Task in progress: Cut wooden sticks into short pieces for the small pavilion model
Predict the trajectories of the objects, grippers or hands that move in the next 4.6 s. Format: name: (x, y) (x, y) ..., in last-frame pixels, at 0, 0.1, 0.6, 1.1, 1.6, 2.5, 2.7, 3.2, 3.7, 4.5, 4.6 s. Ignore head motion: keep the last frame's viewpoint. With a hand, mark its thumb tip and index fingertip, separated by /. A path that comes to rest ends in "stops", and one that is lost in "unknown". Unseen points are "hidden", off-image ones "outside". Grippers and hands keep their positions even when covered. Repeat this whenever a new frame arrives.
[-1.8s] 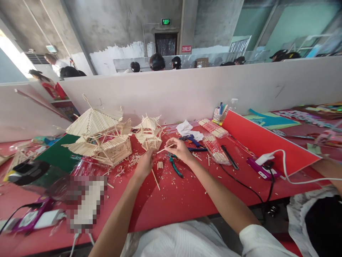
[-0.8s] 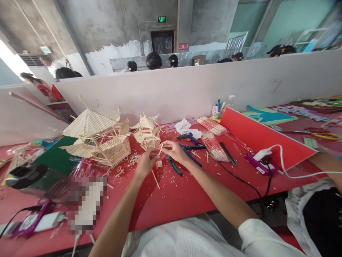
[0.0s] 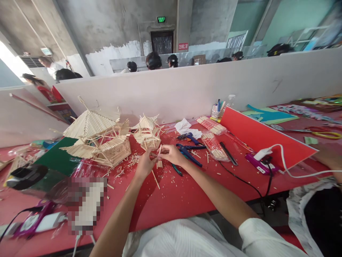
blue-handled cutting pliers: (189, 151) (189, 151) (189, 151) (189, 151) (189, 151) (189, 151) (183, 152) (182, 148) (170, 154) (166, 157) (166, 157)
left hand: (160, 158)/(158, 150) (160, 159)/(158, 150) (161, 160)/(158, 151) (163, 160)/(158, 152) (163, 161)/(158, 153) (162, 160)/(158, 156) (162, 160)/(158, 156) (162, 159)/(157, 156) (162, 160)/(157, 152) stops
right hand: (157, 156)/(158, 154) (157, 156)/(158, 154) (156, 155)/(158, 153) (157, 156)/(158, 153) (157, 155)/(157, 153) (173, 150)/(172, 142) (180, 159)/(179, 145) (183, 154)/(184, 147) (170, 157)/(167, 153) (168, 161)/(166, 160) (168, 161)/(166, 160)

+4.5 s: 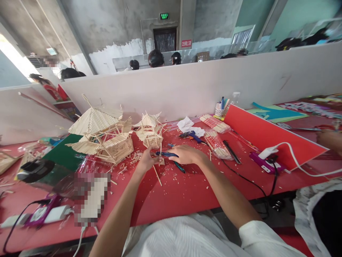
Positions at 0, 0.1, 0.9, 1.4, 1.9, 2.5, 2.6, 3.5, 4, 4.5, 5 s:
left hand: (165, 159)/(159, 150) (165, 159)/(158, 150) (164, 158)/(157, 150) (164, 157)/(157, 150) (154, 157)/(155, 157) (149, 159)/(151, 157) (144, 164)/(143, 158) (117, 190)/(106, 180) (114, 194)/(103, 184) (159, 156)/(160, 145) (159, 157)/(165, 147)

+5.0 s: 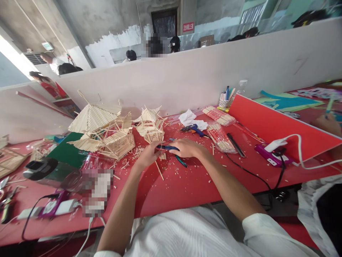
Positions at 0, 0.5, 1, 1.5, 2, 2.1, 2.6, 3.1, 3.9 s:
thin wooden stick: (161, 145) (161, 144) hidden hidden hidden hidden hidden (163, 141) (168, 137)
blue-handled cutting pliers: (169, 147) (169, 147) (167, 147) (173, 145) (180, 144) (180, 144) (187, 143) stops
left hand: (161, 152)/(166, 142) (158, 152)/(164, 140) (153, 147)/(154, 140) (157, 153)/(156, 154) (159, 154)/(158, 155) (159, 155)/(158, 155) (159, 154)/(159, 155) (164, 146)/(162, 149) (165, 147)/(167, 143)
right hand: (171, 151)/(169, 150) (171, 151)/(170, 150) (169, 152)/(166, 146) (175, 150)/(174, 143) (178, 146)/(181, 140) (178, 147)/(181, 140) (173, 140)/(174, 138) (165, 148)/(162, 147) (164, 142)/(168, 140)

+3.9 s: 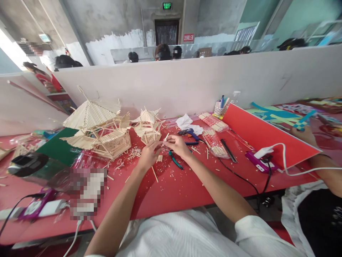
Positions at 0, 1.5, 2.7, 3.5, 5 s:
blue-handled cutting pliers: (188, 145) (188, 145) (188, 145) hidden (170, 146)
left hand: (162, 148)/(164, 144) (163, 150)/(162, 146) (164, 151)/(162, 147) (161, 151)/(159, 149) (162, 151)/(156, 144)

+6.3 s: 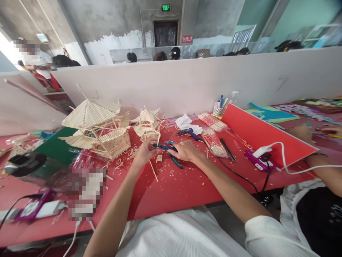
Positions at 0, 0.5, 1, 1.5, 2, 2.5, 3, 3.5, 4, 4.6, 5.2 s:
blue-handled cutting pliers: (166, 147) (168, 147) (168, 148) (171, 147) (174, 141) (176, 142) (184, 141) stops
left hand: (159, 151)/(158, 141) (161, 153)/(164, 143) (160, 153)/(163, 145) (158, 152)/(162, 143) (152, 156)/(156, 152) (154, 157)/(157, 155) (152, 159)/(158, 157) (153, 161)/(160, 155) (155, 160)/(159, 158) (155, 160)/(161, 154) (151, 153)/(159, 148)
right hand: (169, 150)/(176, 149) (170, 152)/(175, 152) (169, 153)/(175, 153) (172, 150)/(180, 151) (173, 144)/(181, 139) (173, 148)/(178, 141) (161, 160)/(160, 155) (160, 161)/(158, 158) (160, 160)/(159, 158) (161, 160)/(159, 157) (163, 154)/(159, 154)

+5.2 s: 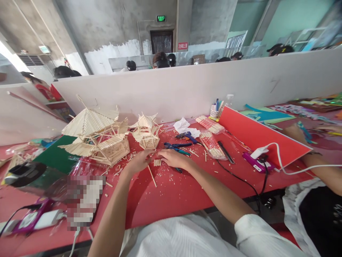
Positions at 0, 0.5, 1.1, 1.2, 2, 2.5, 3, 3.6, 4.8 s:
left hand: (150, 159)/(157, 153) (147, 157)/(158, 151) (142, 157)/(149, 149) (142, 156)/(144, 152) (144, 161)/(144, 156) (152, 165)/(156, 159) (151, 161)/(156, 156) (158, 154)/(158, 153) (156, 156)/(158, 153)
right hand: (162, 158)/(157, 159) (160, 154)/(156, 153) (159, 151)/(157, 151) (159, 152)/(159, 151) (159, 154)/(158, 147) (159, 153)/(159, 149) (160, 152)/(161, 150) (158, 152)/(160, 151) (158, 153)/(158, 152)

